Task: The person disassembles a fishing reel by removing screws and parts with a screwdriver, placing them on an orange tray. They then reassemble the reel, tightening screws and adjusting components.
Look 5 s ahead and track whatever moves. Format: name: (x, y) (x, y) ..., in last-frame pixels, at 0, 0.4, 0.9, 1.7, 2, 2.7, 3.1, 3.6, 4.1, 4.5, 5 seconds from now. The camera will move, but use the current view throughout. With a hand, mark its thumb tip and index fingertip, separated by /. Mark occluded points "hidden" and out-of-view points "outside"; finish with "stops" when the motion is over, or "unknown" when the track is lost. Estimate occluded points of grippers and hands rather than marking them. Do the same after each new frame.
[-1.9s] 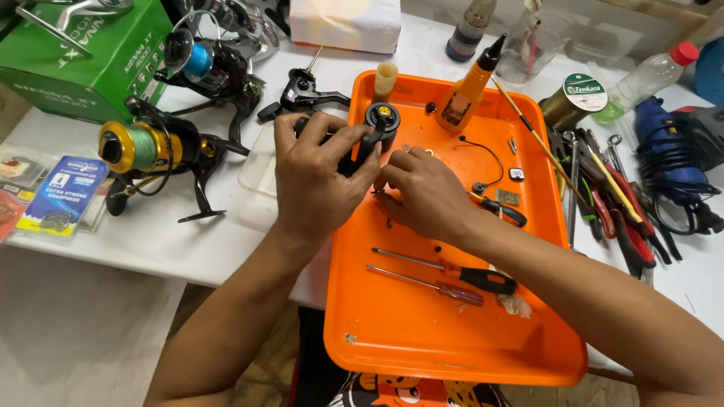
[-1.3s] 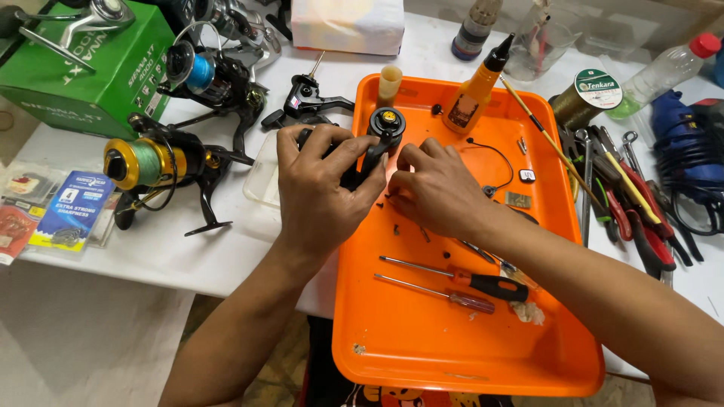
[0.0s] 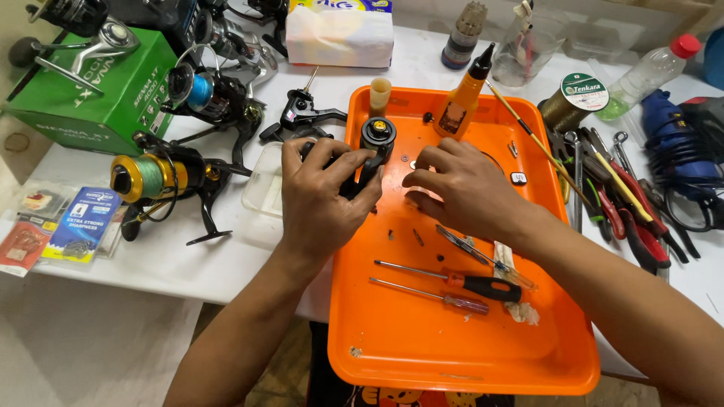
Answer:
black reel rotor: (346, 172) (377, 185) (443, 210) (439, 221) (439, 221) (439, 227) (435, 225) (436, 220) (438, 224) (443, 242) (439, 242)
small black bail arm piece: (372, 164) (402, 175) (474, 212) hidden hidden (462, 233) (460, 231) (467, 229) (493, 223) stops
left hand: (384, 167)/(371, 160) (407, 184)/(399, 177) (470, 229)/(470, 218) (453, 236)/(439, 228) (452, 239)/(443, 228) (451, 243)/(447, 233) (450, 238)/(441, 231) (457, 240)/(449, 231) (467, 260)/(457, 247) (475, 217)/(446, 248) (478, 228)/(451, 247)
right hand: (409, 191)/(414, 184) (448, 209)/(446, 201) (482, 220)/(476, 204) (469, 233)/(472, 227) (471, 235)/(473, 228) (485, 231)/(476, 238) (471, 237)/(477, 235) (480, 229)/(475, 223) (498, 219)/(489, 211) (494, 218)/(480, 208) (495, 217)/(481, 213)

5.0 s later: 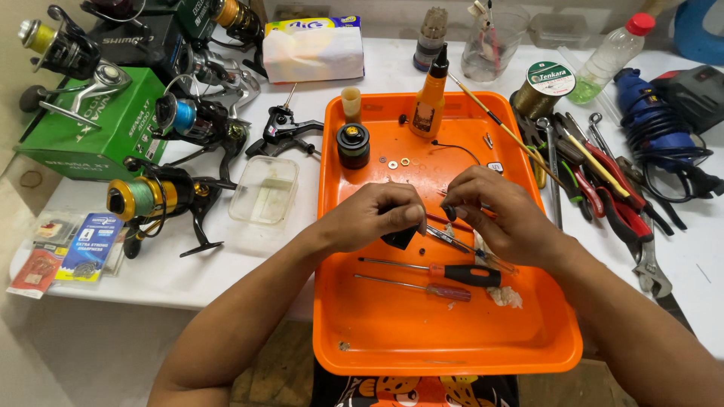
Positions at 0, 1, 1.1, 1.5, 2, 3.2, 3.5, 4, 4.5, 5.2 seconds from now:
black reel rotor: (398, 231) (399, 213) (399, 212) (369, 188) (364, 184) (375, 174) (368, 164) (371, 168) (356, 163) (360, 167)
small black bail arm piece: (449, 211) (448, 222) (446, 218) (434, 204) (423, 181) hidden hidden hidden hidden hidden
long screwdriver with black and orange handle: (440, 270) (440, 270) (440, 270) (440, 270) (440, 270) (440, 270) (440, 270) (439, 269) (480, 200) (465, 210)
left hand: (429, 213)/(413, 235) (433, 230)/(431, 218) (429, 227)/(428, 217) (389, 159)/(393, 178) (359, 140)/(386, 170) (411, 198)/(396, 169) (403, 183)/(397, 165) (406, 185)/(399, 163) (391, 168)/(375, 160) (388, 172)/(373, 162)
right hand: (456, 204)/(441, 201) (447, 227)/(441, 214) (444, 238)/(439, 214) (437, 213)/(438, 199) (430, 189)/(428, 172) (446, 219)/(448, 214) (451, 267)/(459, 257) (448, 278)/(457, 263) (490, 210)/(489, 208) (476, 217)/(477, 217)

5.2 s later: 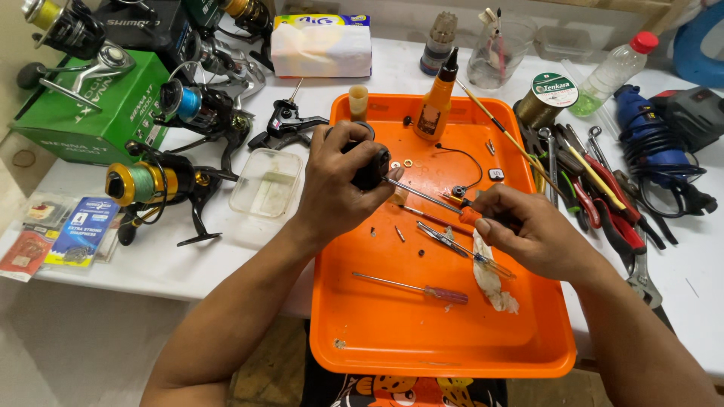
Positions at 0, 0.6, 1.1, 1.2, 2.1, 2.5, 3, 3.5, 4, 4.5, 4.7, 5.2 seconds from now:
left hand: (396, 171)/(382, 160) (395, 170)/(382, 159) (383, 161)/(377, 159) (381, 158)/(377, 159) (385, 165)/(375, 166) (384, 167)/(375, 168) (383, 174)/(375, 174) (382, 171)/(373, 173) (381, 173)/(372, 174) (386, 171)/(373, 175) (388, 174)/(375, 176) (383, 170)/(373, 173)
right hand: (479, 222)/(480, 221) (480, 221)/(484, 230) (475, 221)/(476, 215) (475, 220)/(480, 209) (462, 225)/(448, 207) (459, 225)/(445, 205) (475, 217)/(453, 204) (462, 223)/(457, 200) (465, 218)/(458, 209) (463, 215)/(456, 208) (476, 219)/(465, 214) (459, 229)/(450, 209)

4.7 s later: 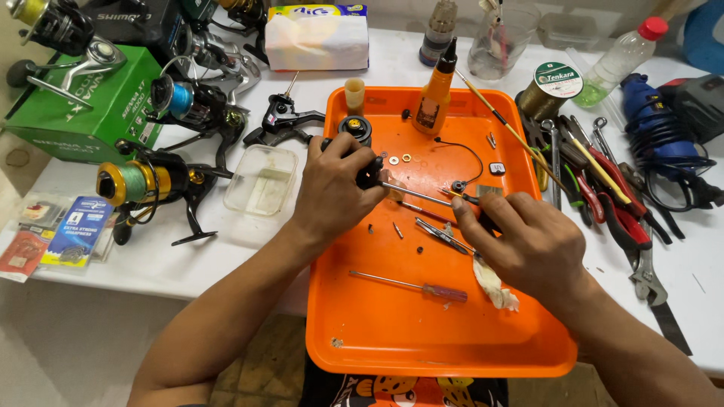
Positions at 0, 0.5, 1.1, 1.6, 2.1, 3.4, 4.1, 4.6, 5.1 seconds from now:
black reel rotor: (368, 170) (368, 169) (367, 171) (374, 176) (369, 174) (378, 178) (393, 196) (398, 199) (403, 202)
long screwdriver with black and orange handle: (462, 207) (461, 217) (459, 206) (453, 218) (452, 207) (439, 268) stops
short black screwdriver with gold collar: (459, 196) (459, 196) (459, 196) (459, 196) (459, 196) (474, 201) (487, 183) (477, 215) (461, 228)
left hand: (384, 170)/(371, 172) (379, 166)/(369, 170) (381, 173)/(369, 172) (390, 174)/(377, 175) (388, 174)/(375, 175) (412, 201)/(392, 176) (424, 224)/(411, 193) stops
right hand: (475, 216)/(464, 212) (458, 227)/(448, 206) (468, 205)/(455, 204) (458, 232)/(439, 210) (481, 215)/(444, 200) (482, 208)/(486, 193) (479, 197)/(484, 180) (475, 222)/(466, 212) (466, 226)/(451, 232)

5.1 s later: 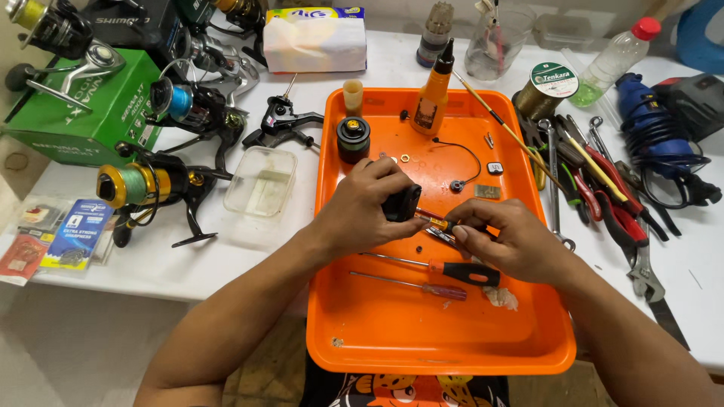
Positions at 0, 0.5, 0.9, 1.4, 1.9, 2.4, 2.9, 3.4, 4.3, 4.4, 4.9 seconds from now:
black reel rotor: (400, 202) (402, 204) (402, 207) (403, 208) (400, 202) (391, 191) (385, 190) (388, 190) (392, 194) stops
short black screwdriver with gold collar: (458, 227) (460, 225) (465, 224) (463, 223) (459, 223) (448, 214) (437, 210) (445, 208) (448, 215) stops
left hand: (426, 222)/(411, 198) (425, 219)/(411, 200) (430, 234)/(425, 211) (428, 233)/(419, 208) (422, 215)/(409, 197) (406, 197)/(397, 184) (402, 191)/(391, 185) (410, 195)/(395, 190) stops
right hand: (463, 226)/(449, 231) (459, 227)/(448, 225) (458, 231)/(451, 214) (456, 230)/(449, 211) (449, 228)/(448, 207) (439, 222)/(429, 223) (425, 214)/(416, 199) (437, 215)/(427, 172) (434, 221)/(428, 206) (436, 224)/(426, 210) (440, 218)/(426, 194)

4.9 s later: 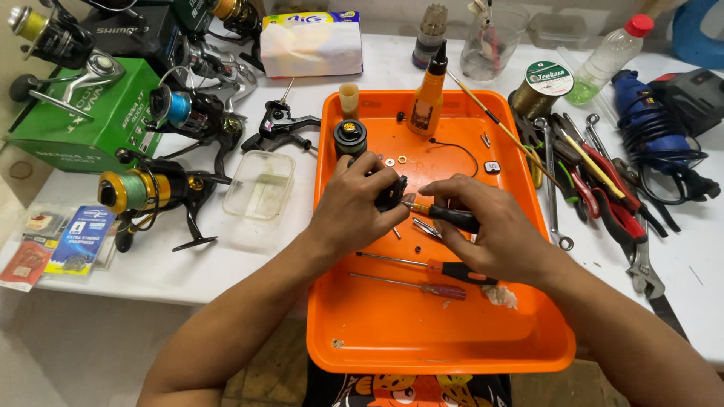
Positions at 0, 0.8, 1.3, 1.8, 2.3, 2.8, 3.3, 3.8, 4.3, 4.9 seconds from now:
black reel rotor: (389, 193) (388, 193) (390, 194) (391, 195) (391, 197) (394, 199) (399, 206) (388, 189) stops
short black screwdriver with gold collar: (445, 214) (445, 217) (445, 215) (447, 214) (443, 217) (444, 216) (447, 223) (464, 207) (464, 206) (454, 208)
left hand: (409, 194)/(394, 195) (405, 198)/(391, 195) (408, 199)/(393, 196) (409, 196)/(396, 195) (408, 202)/(395, 196) (413, 202)/(398, 198) (416, 211)/(402, 206) (417, 199)/(397, 190) (415, 198)/(400, 186) (409, 199)/(395, 190)
right hand: (435, 217)/(420, 193) (428, 223)/(421, 211) (435, 219)/(424, 218) (434, 224)/(422, 193) (428, 221)/(425, 218) (432, 217)/(415, 208) (438, 217)/(437, 205) (452, 208)/(436, 203) (457, 208)/(437, 194) (449, 208)/(432, 198)

